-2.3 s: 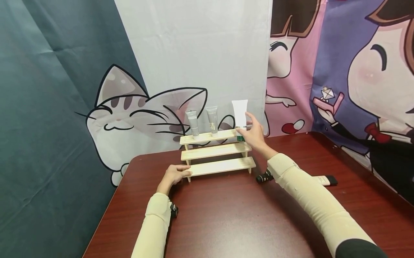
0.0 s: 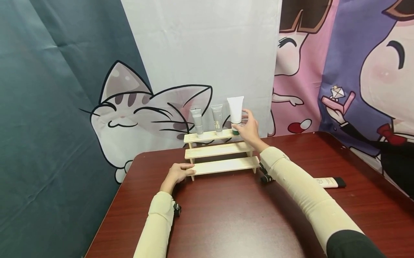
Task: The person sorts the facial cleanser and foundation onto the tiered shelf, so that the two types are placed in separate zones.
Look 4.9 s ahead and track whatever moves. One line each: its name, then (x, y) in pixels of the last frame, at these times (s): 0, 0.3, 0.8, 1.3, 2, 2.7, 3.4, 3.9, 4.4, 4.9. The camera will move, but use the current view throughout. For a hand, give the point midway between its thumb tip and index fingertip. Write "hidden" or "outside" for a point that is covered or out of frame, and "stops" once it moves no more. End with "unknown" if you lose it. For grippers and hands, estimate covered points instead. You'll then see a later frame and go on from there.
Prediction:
slim black and beige foundation tube: (266, 179) (266, 179) (266, 179) (266, 179) (266, 179) (266, 179) (266, 179) (266, 179) (282, 185) (279, 183)
right hand: (237, 116) (237, 117) (237, 118) (243, 122) (255, 132) (267, 148) (278, 161) (277, 167) (276, 166) (273, 170)

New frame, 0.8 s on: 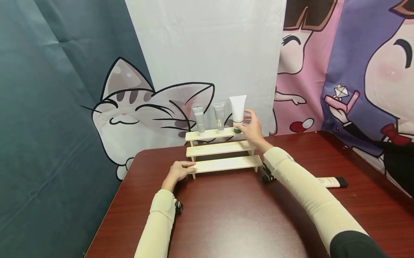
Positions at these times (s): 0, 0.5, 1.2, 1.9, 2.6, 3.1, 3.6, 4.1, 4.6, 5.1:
slim black and beige foundation tube: (268, 178) (268, 178) (268, 178) (268, 178) (268, 178) (268, 178) (286, 183) (283, 181) (282, 181) (282, 176)
right hand: (239, 117) (245, 121) (257, 131) (270, 147) (280, 161) (279, 166) (278, 165) (275, 169) (271, 170) (270, 164)

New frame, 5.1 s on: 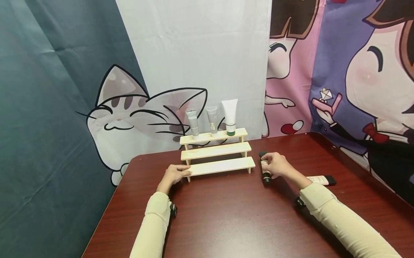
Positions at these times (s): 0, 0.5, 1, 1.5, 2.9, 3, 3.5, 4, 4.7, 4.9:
slim black and beige foundation tube: (265, 168) (261, 161) (254, 158) (247, 154) (228, 149) (227, 148) (221, 146) (216, 144) (210, 141) (208, 140)
right hand: (262, 164) (259, 157) (252, 154) (246, 151) (227, 146) (226, 146) (219, 144) (216, 141) (210, 138) (209, 137)

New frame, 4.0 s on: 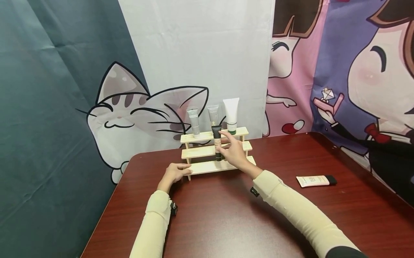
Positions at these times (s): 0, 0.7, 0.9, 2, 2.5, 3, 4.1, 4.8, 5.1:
slim black and beige foundation tube: (217, 143) (211, 140) (209, 139) (205, 140) stops
right hand: (217, 140) (211, 137) (210, 136) (206, 136) (206, 137) (206, 139) (206, 140) (214, 141) (218, 142)

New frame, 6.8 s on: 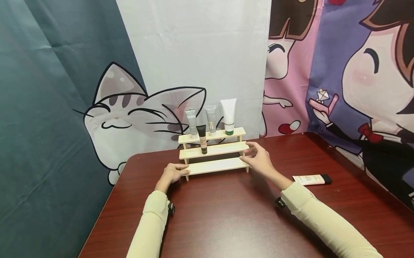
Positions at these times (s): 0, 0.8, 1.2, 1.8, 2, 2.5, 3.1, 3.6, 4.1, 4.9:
pale pink BB cream tube with black cap: (312, 180) (312, 180) (312, 180) (312, 180) (312, 180) (312, 180) (310, 179) (311, 182) (309, 180) (295, 175)
right hand: (243, 150) (260, 157) (272, 162) (291, 166) (296, 167) (305, 171) (309, 179) (308, 182) (304, 180) (293, 168)

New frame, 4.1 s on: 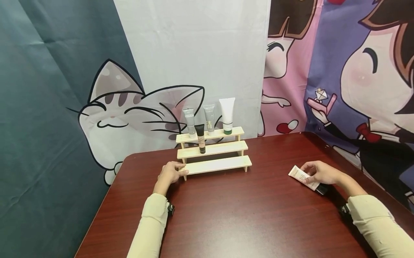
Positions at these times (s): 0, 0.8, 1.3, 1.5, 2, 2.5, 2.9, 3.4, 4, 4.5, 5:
pale pink BB cream tube with black cap: (308, 180) (295, 175) (286, 172) (282, 171) (276, 168) (270, 159) (265, 158) (258, 157) (252, 153) (243, 147) (234, 142)
right hand: (303, 180) (291, 167) (283, 164) (279, 163) (274, 159) (270, 151) (265, 150) (259, 149) (253, 145) (245, 139) (236, 134)

